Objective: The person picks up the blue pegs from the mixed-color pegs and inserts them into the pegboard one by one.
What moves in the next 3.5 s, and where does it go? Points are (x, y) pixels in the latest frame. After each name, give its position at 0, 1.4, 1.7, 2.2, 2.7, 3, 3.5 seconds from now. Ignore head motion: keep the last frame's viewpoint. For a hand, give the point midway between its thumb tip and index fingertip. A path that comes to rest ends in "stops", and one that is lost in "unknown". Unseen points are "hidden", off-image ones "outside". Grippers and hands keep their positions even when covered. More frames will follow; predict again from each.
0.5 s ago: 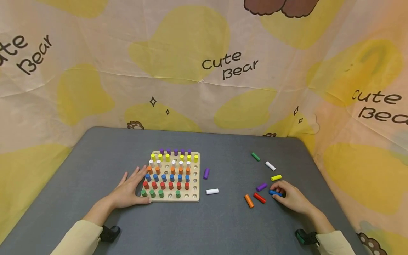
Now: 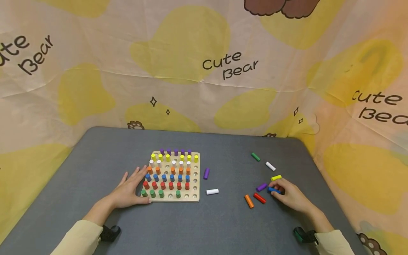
blue peg: (274, 191) (227, 172) (215, 173) (202, 174) (196, 175) stops
right hand: (269, 191) (223, 173) (211, 174) (198, 176) (192, 177) stops

